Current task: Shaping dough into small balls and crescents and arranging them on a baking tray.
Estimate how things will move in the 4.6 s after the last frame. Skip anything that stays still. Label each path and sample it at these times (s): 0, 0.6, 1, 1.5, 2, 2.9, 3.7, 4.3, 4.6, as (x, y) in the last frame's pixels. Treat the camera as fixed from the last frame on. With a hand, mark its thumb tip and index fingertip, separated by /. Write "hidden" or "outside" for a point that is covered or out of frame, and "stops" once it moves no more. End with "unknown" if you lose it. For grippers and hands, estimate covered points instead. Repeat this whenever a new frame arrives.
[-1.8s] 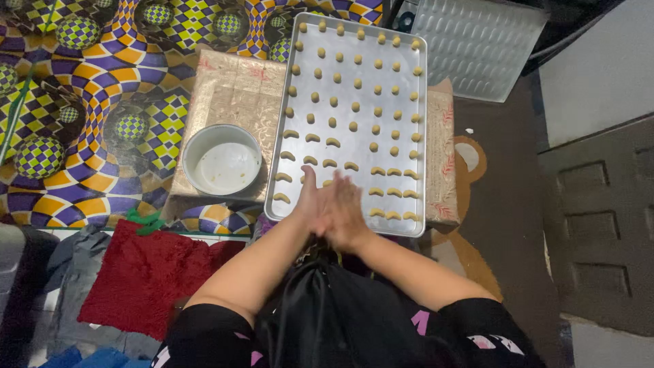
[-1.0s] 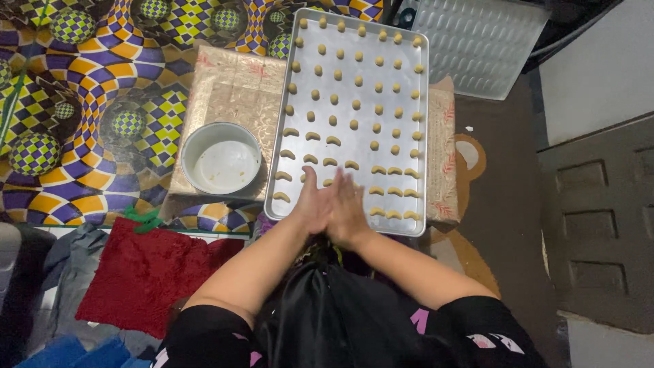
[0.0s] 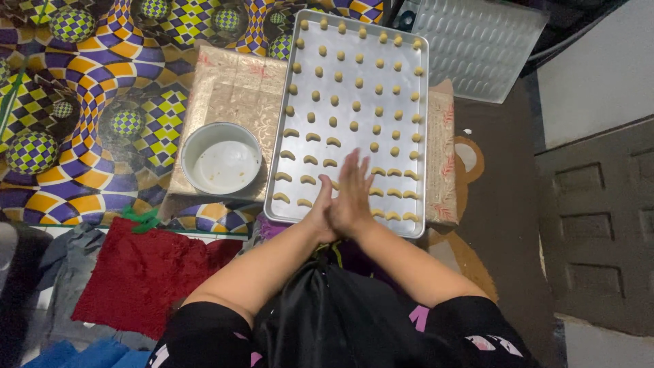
left hand: (316, 174)/(358, 184) (297, 167)/(338, 179) (302, 165)/(330, 174) (300, 169)/(345, 171) (312, 173)/(358, 181) (313, 176)/(338, 177) (311, 173)/(340, 173) (309, 172)/(356, 182) (297, 164)/(347, 166)
right hand: (315, 199)/(349, 154) (308, 244)/(324, 186) (309, 239)/(322, 184) (332, 204)/(342, 170) (337, 186)/(359, 156) (334, 182)/(358, 153) (326, 200)/(351, 160) (324, 209)/(347, 163) (347, 198)/(355, 176)

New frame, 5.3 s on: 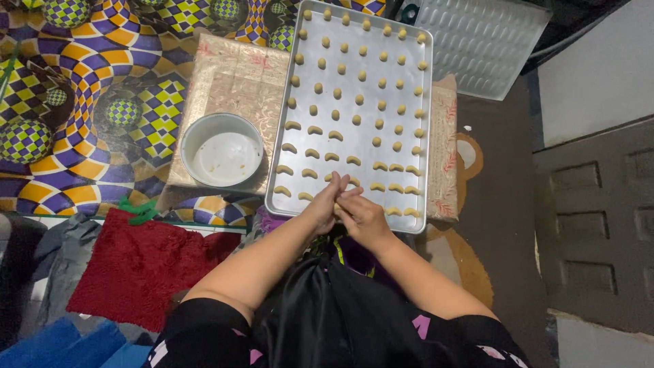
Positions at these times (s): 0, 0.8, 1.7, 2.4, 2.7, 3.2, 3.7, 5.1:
yellow dough piece: (337, 209) (367, 161) (354, 135) stops
left hand: (327, 171)/(341, 175) (318, 187)/(307, 162) (321, 192)/(314, 168) (322, 193)/(315, 170) (321, 192)/(315, 170) (321, 192)/(315, 170) (321, 193)/(315, 171) (314, 190)/(315, 170)
right hand: (336, 211)/(336, 202) (365, 164)/(368, 157) (355, 140)/(357, 134) (335, 152)/(329, 143) (328, 151)/(326, 142) (345, 152)/(352, 145) (328, 160)/(330, 151) (331, 181)/(338, 169)

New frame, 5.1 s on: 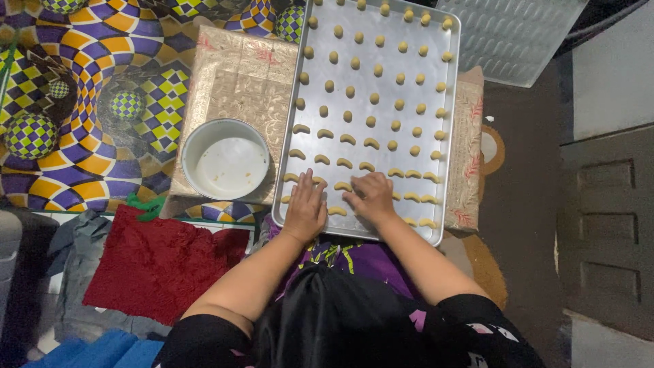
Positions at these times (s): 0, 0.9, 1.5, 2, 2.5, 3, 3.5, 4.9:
left hand: (323, 202)/(325, 182) (326, 204)/(327, 183) (328, 203)/(328, 183) (329, 203)/(329, 182) (330, 203)/(329, 181) (330, 203)/(330, 180) (330, 204)/(330, 183) (317, 188)/(365, 202)
right hand: (342, 194)/(350, 181) (366, 210)/(376, 198) (374, 191)/(378, 186) (349, 143)/(352, 128) (344, 145)/(349, 130) (326, 138)/(329, 130) (393, 144)/(392, 134) (331, 237)/(360, 187)

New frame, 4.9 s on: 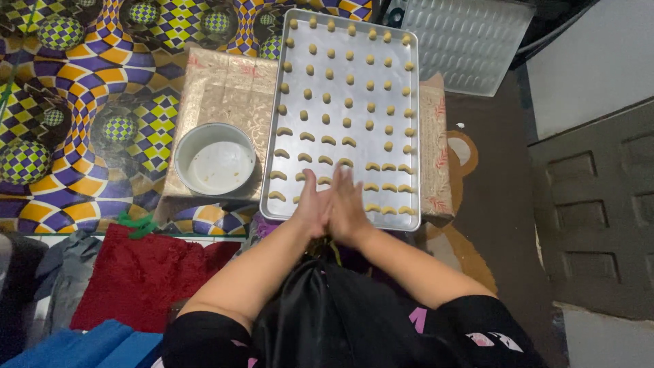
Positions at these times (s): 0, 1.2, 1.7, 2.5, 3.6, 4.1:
left hand: (300, 175)/(346, 186) (302, 171)/(355, 183) (314, 172)/(364, 192) (317, 172)/(356, 189) (297, 170)/(340, 173) (316, 166)/(347, 177)
right hand: (316, 220)/(338, 168) (325, 202)/(348, 160) (328, 191)/(345, 150) (323, 206)/(342, 160) (329, 195)/(341, 163) (329, 181)/(354, 149)

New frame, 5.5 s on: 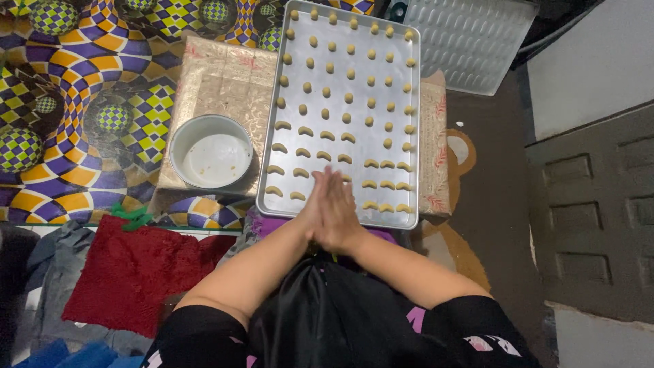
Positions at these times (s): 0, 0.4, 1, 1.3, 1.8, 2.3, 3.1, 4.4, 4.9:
left hand: (294, 173)/(343, 172) (313, 168)/(354, 176) (297, 164)/(341, 169) (293, 204)/(338, 171) (300, 166)/(344, 178) (301, 165)/(348, 170) (300, 164)/(347, 167) (302, 178)/(342, 172) (314, 180)/(351, 171)
right hand: (299, 233)/(325, 174) (318, 208)/(336, 163) (323, 218)/(333, 174) (323, 211)/(348, 163) (307, 248)/(327, 181) (329, 206)/(341, 168) (321, 214)/(335, 174) (331, 213)/(352, 161) (337, 187)/(370, 153)

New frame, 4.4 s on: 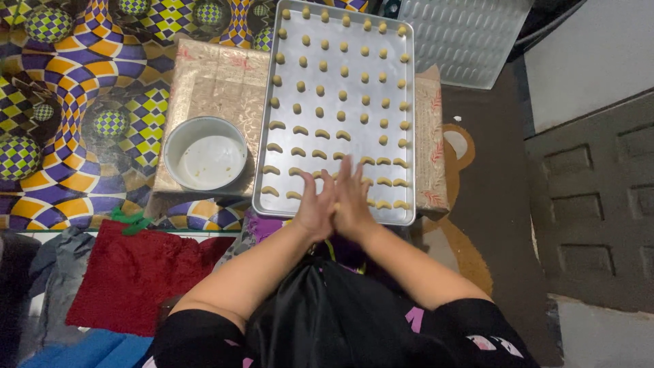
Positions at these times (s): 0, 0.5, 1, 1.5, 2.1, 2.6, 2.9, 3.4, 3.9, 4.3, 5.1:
yellow dough piece: (336, 206) (333, 207) (330, 208) (327, 209) (332, 199) (333, 203) (339, 197) (368, 143) (366, 136) stops
left hand: (294, 176)/(336, 168) (306, 178)/(344, 167) (303, 166)/(337, 162) (301, 168)/(343, 170) (304, 165)/(328, 169) (331, 174)/(334, 167) (335, 180)/(328, 161) (323, 194)/(308, 164) (321, 196)/(311, 168) stops
right hand: (324, 210)/(344, 157) (330, 184)/(363, 148) (309, 246)/(326, 173) (314, 212)/(332, 169) (331, 207)/(331, 195) (330, 206)/(327, 199) (337, 201)/(334, 193) (369, 147)/(371, 140) (367, 138)/(369, 132) (368, 143)/(373, 133) (381, 144)/(386, 134)

